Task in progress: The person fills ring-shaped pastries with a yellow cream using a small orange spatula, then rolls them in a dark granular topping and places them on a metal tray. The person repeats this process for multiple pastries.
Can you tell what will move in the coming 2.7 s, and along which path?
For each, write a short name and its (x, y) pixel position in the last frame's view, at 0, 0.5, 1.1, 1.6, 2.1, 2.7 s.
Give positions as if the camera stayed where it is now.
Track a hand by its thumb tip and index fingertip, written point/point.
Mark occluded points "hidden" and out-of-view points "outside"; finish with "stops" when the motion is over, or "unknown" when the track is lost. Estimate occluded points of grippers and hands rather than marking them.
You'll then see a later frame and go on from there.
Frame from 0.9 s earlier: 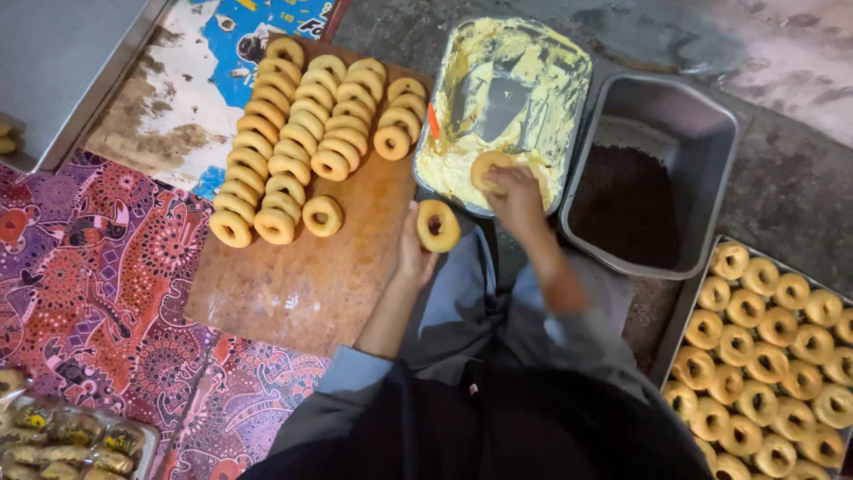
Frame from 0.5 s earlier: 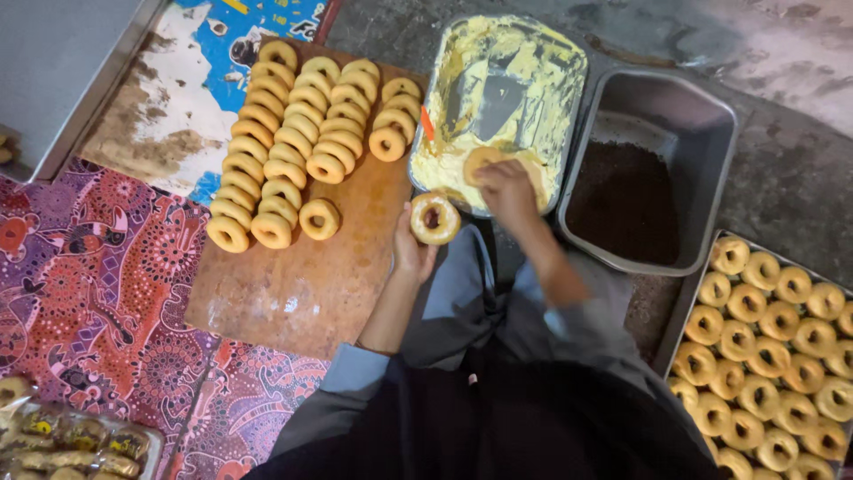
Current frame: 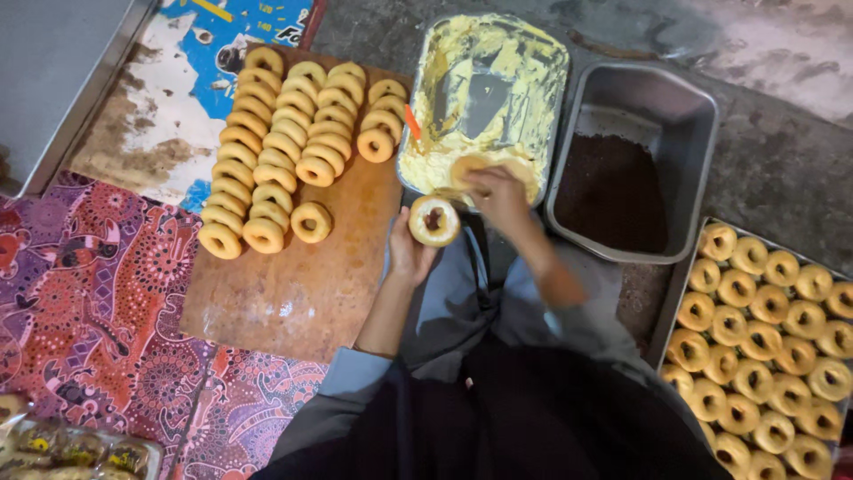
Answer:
golden ring doughnut: (433, 221) (470, 227) (606, 208) (638, 197) (787, 456) outside
golden ring doughnut: (472, 173) (504, 190) (656, 209) (629, 208) (789, 469) hidden
left hand: (403, 206)/(429, 201) (444, 214)/(466, 205) (611, 212)/(605, 206) (610, 190)/(628, 189) (614, 223)/(613, 206) (366, 251)/(364, 247)
right hand: (462, 197)/(459, 180) (493, 220)/(493, 208) (675, 218)/(669, 211) (667, 212)/(688, 198) (773, 458)/(796, 465) outside

